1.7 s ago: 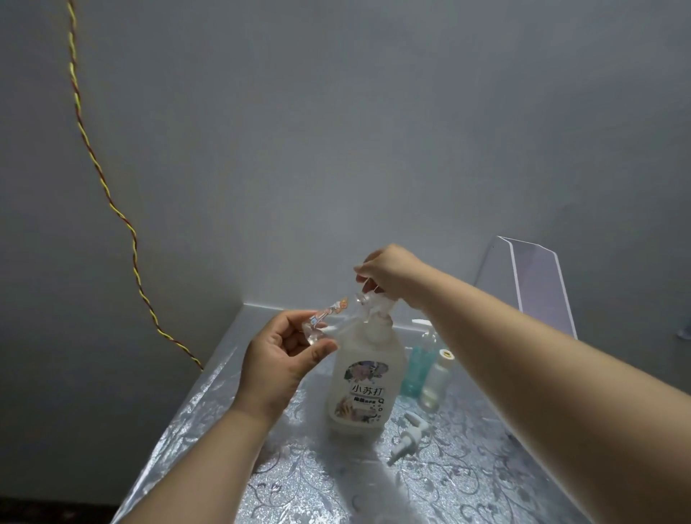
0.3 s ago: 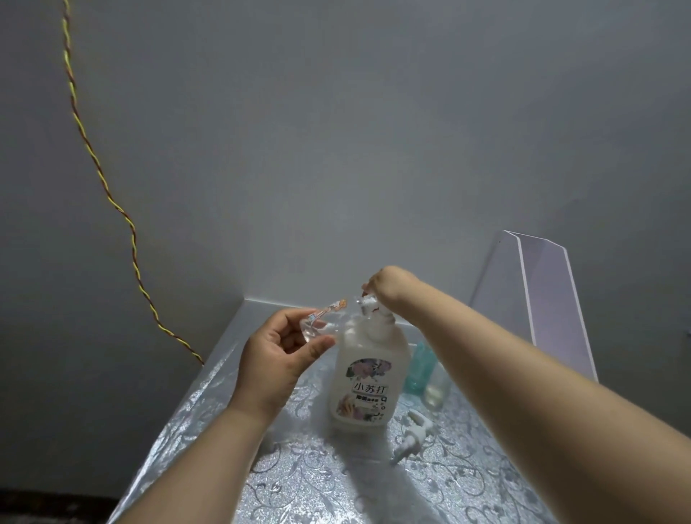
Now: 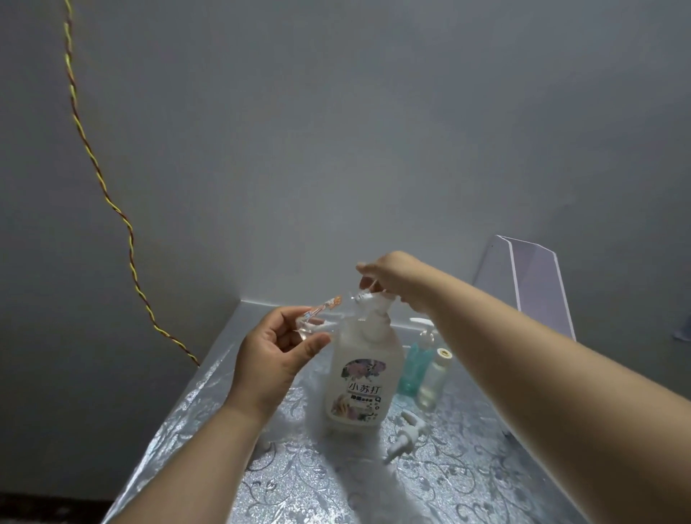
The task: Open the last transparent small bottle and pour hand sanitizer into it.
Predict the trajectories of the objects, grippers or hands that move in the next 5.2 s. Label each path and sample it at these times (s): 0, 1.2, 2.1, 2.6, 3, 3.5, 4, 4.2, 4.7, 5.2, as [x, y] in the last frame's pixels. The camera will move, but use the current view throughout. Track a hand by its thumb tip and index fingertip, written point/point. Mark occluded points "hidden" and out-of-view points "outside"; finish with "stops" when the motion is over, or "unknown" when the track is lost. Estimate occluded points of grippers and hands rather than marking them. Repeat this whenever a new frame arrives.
right hand: [359, 267]/[360, 289] [364, 280]/[364, 286] [362, 263]/[359, 286] [367, 286]/[362, 283] [363, 258]/[364, 271] [368, 286]/[365, 280] [363, 277]/[359, 286] [364, 294]/[363, 273] [361, 264]/[359, 284] [366, 299]/[361, 291]

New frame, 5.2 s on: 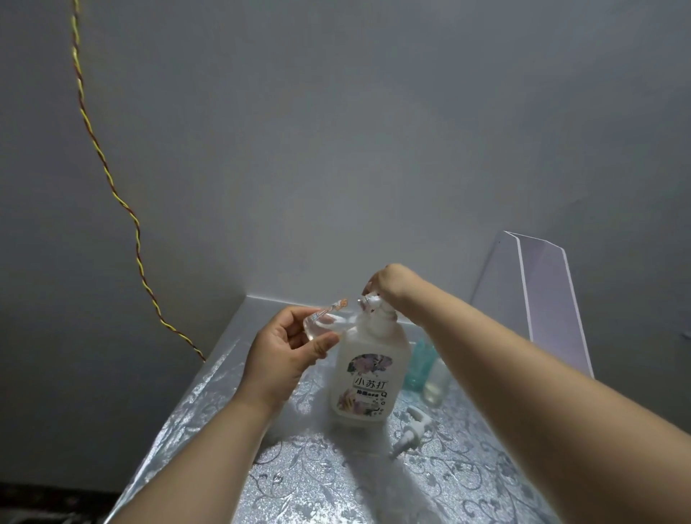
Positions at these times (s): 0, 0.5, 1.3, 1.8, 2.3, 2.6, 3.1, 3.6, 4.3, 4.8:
right hand: [372, 294]/[367, 287] [369, 266]/[366, 278] [377, 238]/[378, 250] [382, 304]/[385, 302] [377, 258]/[378, 268] [384, 295]/[379, 295] [376, 251]/[377, 259] [380, 297]/[380, 295] [382, 280]/[379, 285] [380, 255]/[381, 270]

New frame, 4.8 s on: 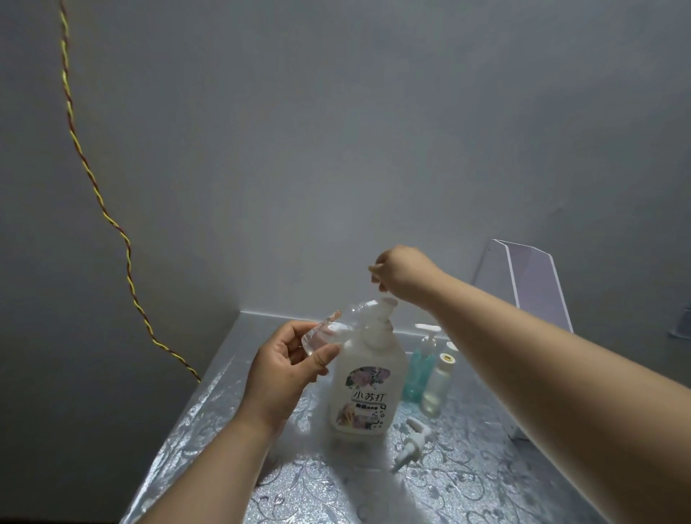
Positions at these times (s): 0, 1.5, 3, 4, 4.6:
right hand: [373, 267]/[375, 282] [377, 300]/[371, 305] [366, 268]/[369, 280] [370, 258]/[376, 270] [383, 305]/[380, 304]

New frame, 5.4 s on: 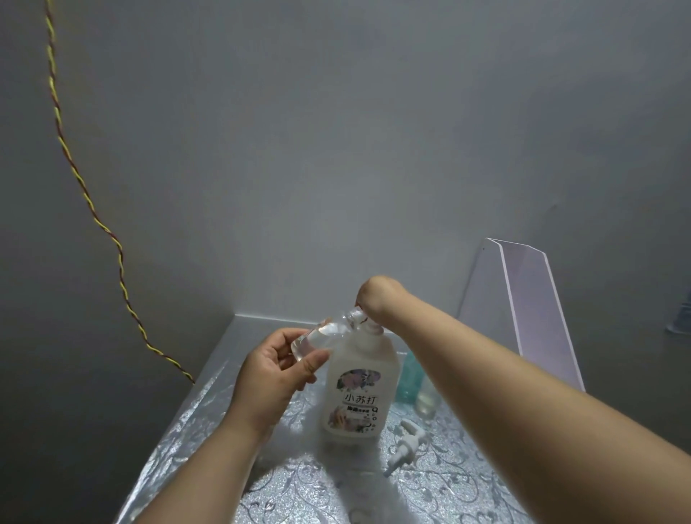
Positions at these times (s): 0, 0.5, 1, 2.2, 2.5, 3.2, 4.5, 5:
right hand: [366, 314]/[371, 319] [365, 267]/[366, 273] [367, 305]/[359, 306] [366, 278]/[360, 292] [361, 297]/[361, 297] [369, 261]/[373, 275] [355, 302]/[356, 303] [347, 265]/[355, 300]

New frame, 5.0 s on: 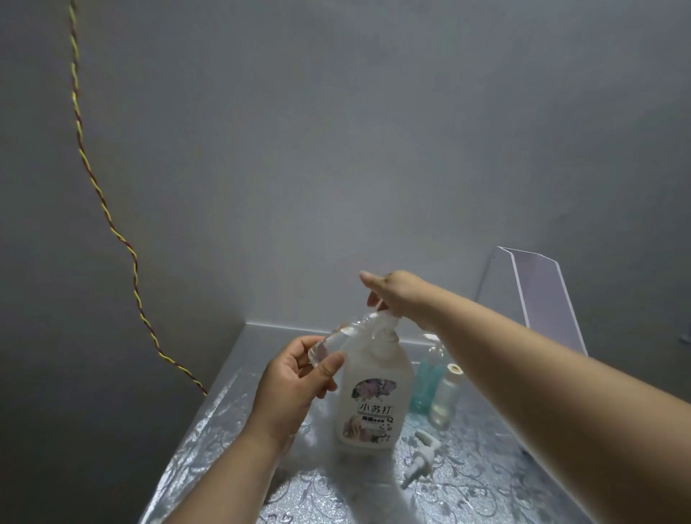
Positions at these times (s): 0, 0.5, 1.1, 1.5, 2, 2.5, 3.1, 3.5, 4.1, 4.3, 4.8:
right hand: [361, 274]/[368, 309] [369, 306]/[366, 305] [360, 268]/[373, 300] [372, 303]/[372, 309] [370, 253]/[382, 277] [380, 318]/[381, 319] [368, 293]/[370, 308] [376, 308]/[371, 315] [373, 298]/[369, 309] [373, 306]/[368, 311] [374, 257]/[369, 298]

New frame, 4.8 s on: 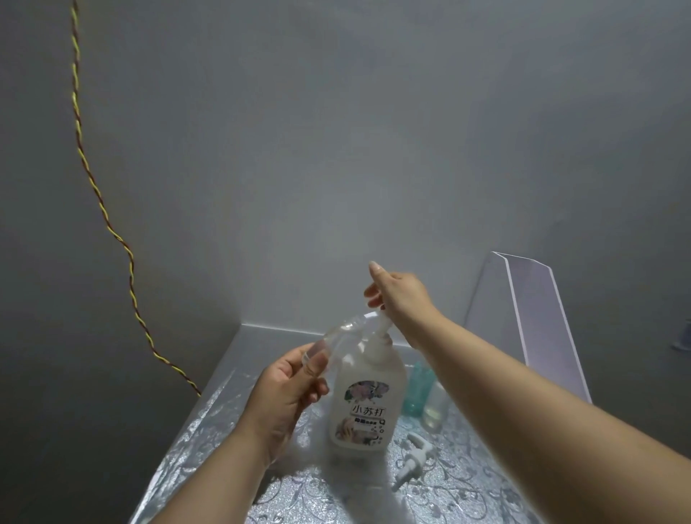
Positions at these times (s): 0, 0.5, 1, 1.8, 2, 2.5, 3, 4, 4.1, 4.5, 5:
small transparent bottle: [328, 342] [330, 331] [314, 331] [354, 373] [371, 391] [399, 417] [399, 424] [393, 426] stops
small white pump cap: [415, 458] [415, 458] [415, 458] [423, 469] [425, 471] [470, 326] [422, 365] [412, 364] stops
left hand: [331, 360]/[333, 344] [321, 354]/[330, 338] [301, 348]/[314, 340] [351, 400]/[355, 375] [373, 422]/[367, 391] [399, 441]/[397, 418] [414, 462]/[399, 421] [410, 475]/[397, 426] [410, 469]/[398, 424] [412, 474]/[399, 427] [414, 484]/[398, 426]
right hand: [370, 261]/[364, 301] [383, 267]/[375, 303] [435, 353]/[427, 353] [402, 446]/[427, 464] [418, 457]/[420, 455] [450, 330]/[452, 336] [408, 380]/[402, 360] [390, 398]/[389, 368] [384, 400]/[383, 370] [385, 398]/[386, 368] [390, 393]/[395, 370]

